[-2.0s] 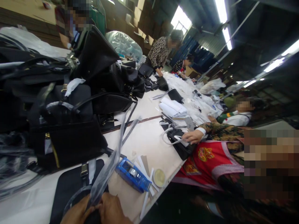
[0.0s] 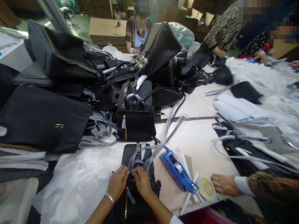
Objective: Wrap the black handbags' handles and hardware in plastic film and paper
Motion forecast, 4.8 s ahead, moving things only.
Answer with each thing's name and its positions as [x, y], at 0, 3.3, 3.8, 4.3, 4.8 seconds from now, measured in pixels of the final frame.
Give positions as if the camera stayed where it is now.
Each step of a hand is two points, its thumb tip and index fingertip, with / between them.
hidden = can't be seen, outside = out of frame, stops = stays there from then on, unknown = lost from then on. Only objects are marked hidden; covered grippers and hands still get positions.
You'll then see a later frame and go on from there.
black backpack with gold zipper and film-wrapped straps: [135, 190] [137, 183] stops
small white wrapping paper sheet: hidden hidden [108, 157] [99, 169] outside
right hand: [136, 174]/[133, 174] [104, 172]/[103, 170] [111, 165]/[113, 157] [100, 173]/[109, 162] outside

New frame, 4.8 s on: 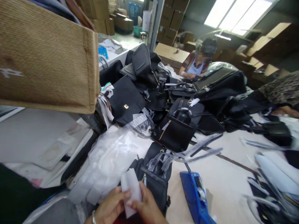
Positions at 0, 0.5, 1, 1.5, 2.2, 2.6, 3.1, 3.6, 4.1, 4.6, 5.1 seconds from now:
black backpack with gold zipper and film-wrapped straps: [152, 182] [152, 182] [151, 185] [150, 192] [152, 193] [150, 191] [152, 190] [152, 191] [153, 191] stops
small white wrapping paper sheet: [131, 191] [116, 183] [111, 188] [126, 182] [134, 181] [135, 181] [136, 181] stops
left hand: [131, 189]/[134, 186] [118, 188]/[120, 187] [117, 187]/[115, 182] [132, 181]/[135, 172] [137, 184]/[142, 171] [138, 174]/[143, 170] [136, 173]/[138, 169] [141, 180]/[145, 173] [143, 179]/[145, 173] [145, 176]/[148, 169] [145, 177]/[149, 174]

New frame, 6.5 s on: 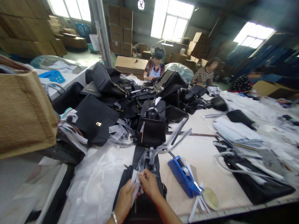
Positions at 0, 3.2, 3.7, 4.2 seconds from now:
black backpack with gold zipper and film-wrapped straps: [143, 187] hidden hidden [153, 183]
small white wrapping paper sheet: [135, 185] hidden hidden [144, 187]
right hand: [140, 173]/[141, 179] [201, 189]/[200, 188] [207, 190]/[207, 193] [210, 205]/[211, 211]

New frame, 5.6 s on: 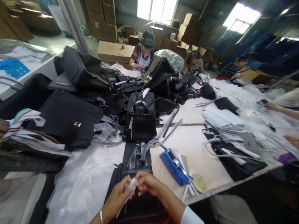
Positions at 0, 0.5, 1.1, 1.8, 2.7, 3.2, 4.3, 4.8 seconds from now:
small white wrapping paper sheet: [128, 192] [120, 196] [117, 200] [117, 199] [118, 198] [117, 199] hidden hidden
left hand: [135, 186]/[136, 187] [128, 182]/[130, 183] [125, 185]/[129, 184] [124, 184]/[127, 179] [124, 184]/[126, 180] [124, 185]/[127, 182] unknown
right hand: [135, 185]/[136, 180] [129, 182]/[131, 178] [130, 181]/[129, 180] [128, 188]/[130, 187] [132, 182]/[132, 188] [128, 180]/[130, 184] [192, 176]/[191, 179] [194, 179]/[194, 182]

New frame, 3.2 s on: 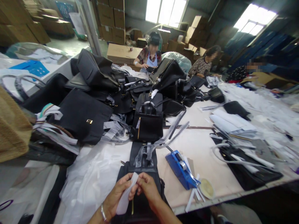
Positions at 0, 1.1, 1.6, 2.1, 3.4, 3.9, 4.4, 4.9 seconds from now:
right hand: [138, 177]/[138, 182] [201, 180]/[199, 183] [203, 184]/[202, 186] [205, 190]/[205, 194] [143, 183]/[143, 181] [139, 181]/[139, 177] [143, 178]/[143, 177] [138, 173]/[139, 178]

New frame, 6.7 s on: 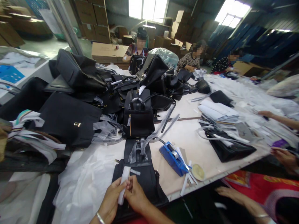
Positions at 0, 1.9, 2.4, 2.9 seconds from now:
right hand: [126, 193]/[127, 185] [189, 165]/[188, 168] [195, 170]/[195, 173] [196, 176]/[196, 179]

